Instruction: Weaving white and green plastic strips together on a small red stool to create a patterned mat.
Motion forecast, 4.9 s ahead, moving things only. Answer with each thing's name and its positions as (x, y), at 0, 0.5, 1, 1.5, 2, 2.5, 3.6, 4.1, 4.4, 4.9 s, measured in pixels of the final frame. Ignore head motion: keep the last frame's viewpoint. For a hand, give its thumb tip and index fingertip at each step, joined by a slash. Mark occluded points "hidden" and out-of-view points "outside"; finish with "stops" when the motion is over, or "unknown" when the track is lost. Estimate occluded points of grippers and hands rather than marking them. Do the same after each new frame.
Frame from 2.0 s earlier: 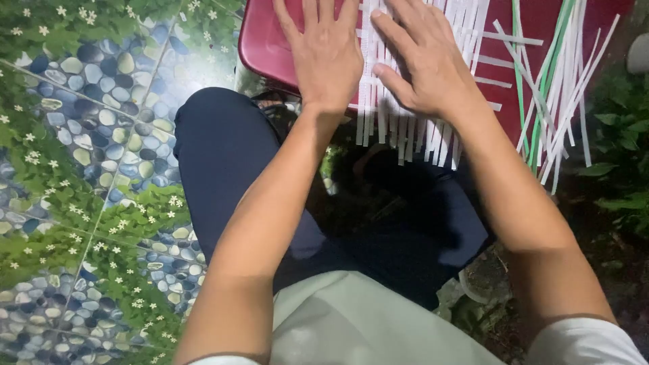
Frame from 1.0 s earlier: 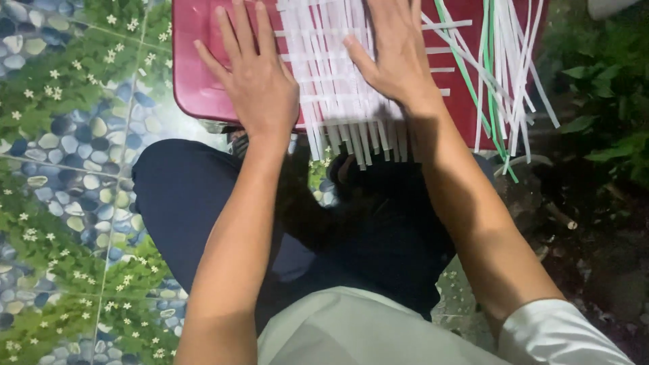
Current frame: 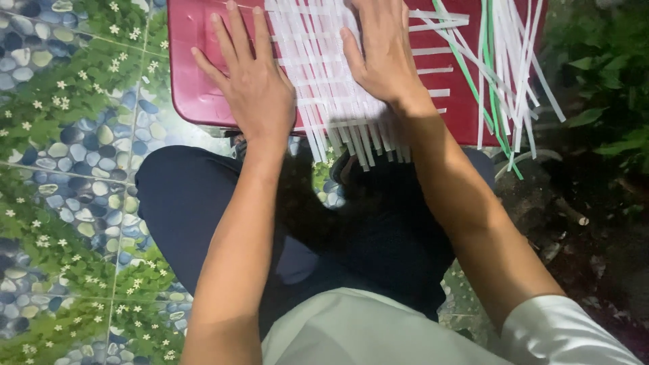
left hand: (254, 77)/(255, 4) (314, 50)/(281, 4) (315, 57)/(282, 10) (316, 62)/(294, 8) (320, 65)/(294, 16) (318, 68)/(294, 24) (301, 69)/(282, 23) stops
right hand: (344, 29)/outside (331, 38)/(334, 11) (332, 44)/(326, 21) (342, 46)/(321, 8) (345, 52)/(321, 17) (342, 53)/(324, 27) (320, 98)/(308, 61) (318, 90)/(308, 52) (369, 50)/(379, 12) (374, 38)/(378, 15)

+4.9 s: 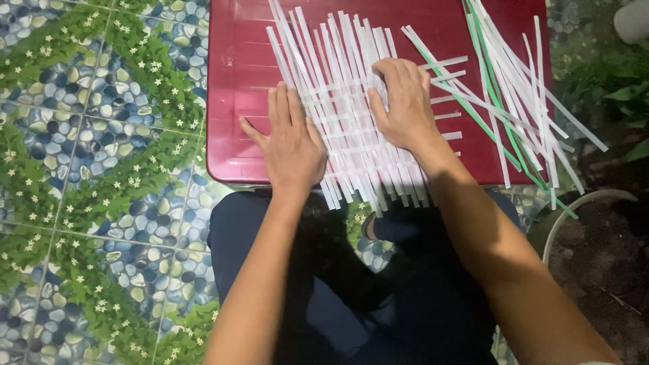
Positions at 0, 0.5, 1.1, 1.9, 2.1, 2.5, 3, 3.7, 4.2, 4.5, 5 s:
left hand: (308, 118)/(291, 87) (311, 120)/(293, 86) (311, 119)/(294, 83) (315, 119)/(301, 83) (315, 118)/(303, 83) (316, 119)/(303, 83) (317, 120)/(303, 84) (314, 118)/(303, 83) (334, 114)/(306, 79) (339, 118)/(322, 81) (337, 118)/(320, 81)
right hand: (372, 90)/(373, 72) (395, 94)/(402, 74) (368, 94)/(390, 51) (366, 98)/(372, 62) (366, 98)/(367, 79) (368, 100)/(367, 77) (369, 101)/(369, 82) (370, 101)/(360, 78) (370, 101)/(361, 84) (363, 106)/(339, 83) (358, 104)/(335, 81)

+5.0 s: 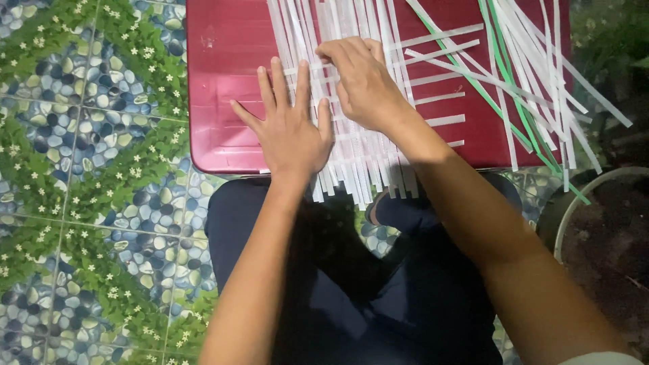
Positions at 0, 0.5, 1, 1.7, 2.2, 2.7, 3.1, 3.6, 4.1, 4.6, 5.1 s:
bunch of loose white and green strips: (527, 79) (527, 79) (527, 79) (527, 79) (527, 79) (527, 79) (527, 79) (527, 79) (527, 79) (527, 79) (515, 45)
left hand: (324, 99)/(304, 58) (322, 99)/(303, 66) (322, 99)/(302, 61) (325, 99)/(305, 59) (260, 103)/(220, 64) (226, 223)/(224, 199) (279, 252)/(229, 225) (315, 267)/(267, 237) (332, 251)/(292, 224) (343, 237)/(306, 205) (336, 235)/(297, 201)
right hand: (347, 82)/(320, 57) (350, 81)/(323, 63) (349, 81)/(322, 64) (347, 79)/(320, 54) (468, 49)/(462, 27) (503, 91)/(506, 67) (576, 218)/(592, 208) (503, 260)/(514, 237) (450, 258)/(471, 233) (534, 145)/(548, 122) (506, 94)/(517, 73)

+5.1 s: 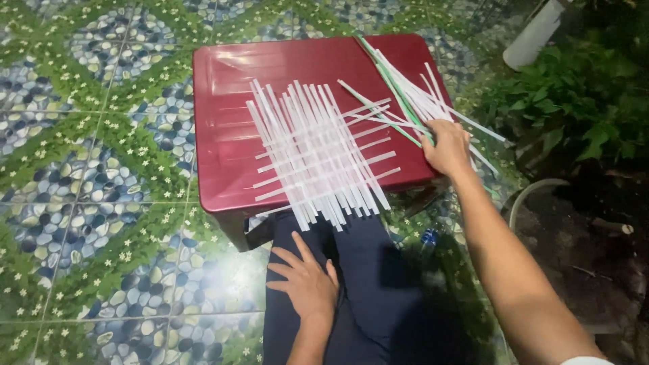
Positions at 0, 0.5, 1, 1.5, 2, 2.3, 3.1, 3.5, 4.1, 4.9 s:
woven white plastic strip mat: (312, 155) (312, 155) (312, 155) (312, 155) (312, 155) (312, 155) (312, 155) (314, 148) stops
bunch of loose white and green strips: (418, 106) (407, 100) (411, 106) (406, 99) (405, 98) (409, 102) (418, 109) stops
left hand: (328, 262)/(292, 234) (332, 261)/(299, 234) (328, 259)/(294, 230) (326, 259)/(289, 235) (325, 270)/(287, 247) (326, 267)/(286, 245) (317, 239)/(281, 233) (276, 206)/(278, 183) (319, 168)/(287, 147) (279, 119)/(291, 99)
right hand: (424, 136)/(427, 123) (432, 123)/(434, 121) (461, 105)/(459, 105) (435, 112)/(432, 105) (434, 136)/(428, 135) (440, 144)/(433, 141) (396, 141)/(392, 123) (333, 161)/(329, 134) (324, 175)/(318, 136) (298, 143)/(292, 117)

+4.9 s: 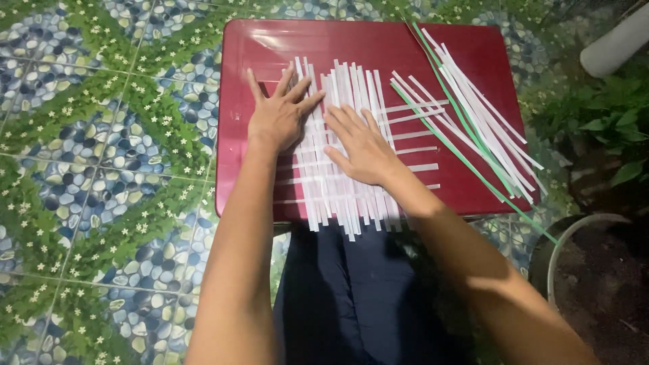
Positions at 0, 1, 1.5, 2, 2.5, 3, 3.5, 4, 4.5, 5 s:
left hand: (307, 114)/(325, 90) (306, 117)/(328, 96) (303, 115)/(326, 97) (303, 117)/(328, 96) (308, 115)/(326, 94) (309, 115)/(326, 95) (291, 81)/(275, 36) (344, 150)/(335, 120) (341, 149)/(333, 119) (336, 150)/(328, 118)
right hand: (326, 148)/(323, 115) (330, 142)/(322, 125) (331, 142)/(323, 134) (340, 142)/(330, 133) (341, 140)/(334, 129) (352, 136)/(351, 115) (348, 152)/(366, 117) (351, 157)/(369, 123) (345, 159)/(372, 118) (339, 164)/(361, 123)

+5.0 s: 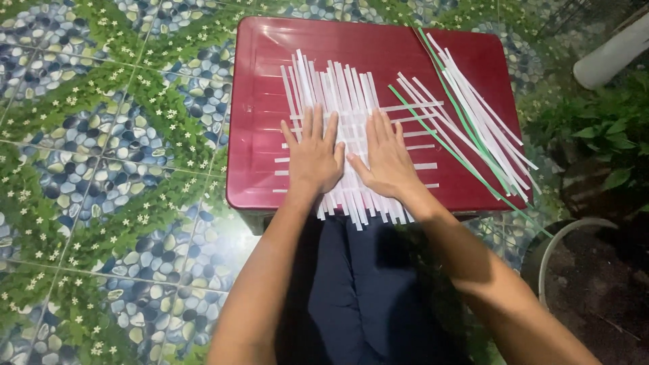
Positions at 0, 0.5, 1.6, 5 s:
woven white plastic strip mat: (343, 142) (343, 140) (340, 141) (330, 144)
left hand: (343, 145)/(336, 115) (343, 144)/(334, 115) (343, 146)/(332, 115) (323, 261)/(329, 249)
right hand: (346, 158)/(367, 120) (346, 152)/(358, 116) (346, 145)/(353, 106) (434, 295)/(439, 302)

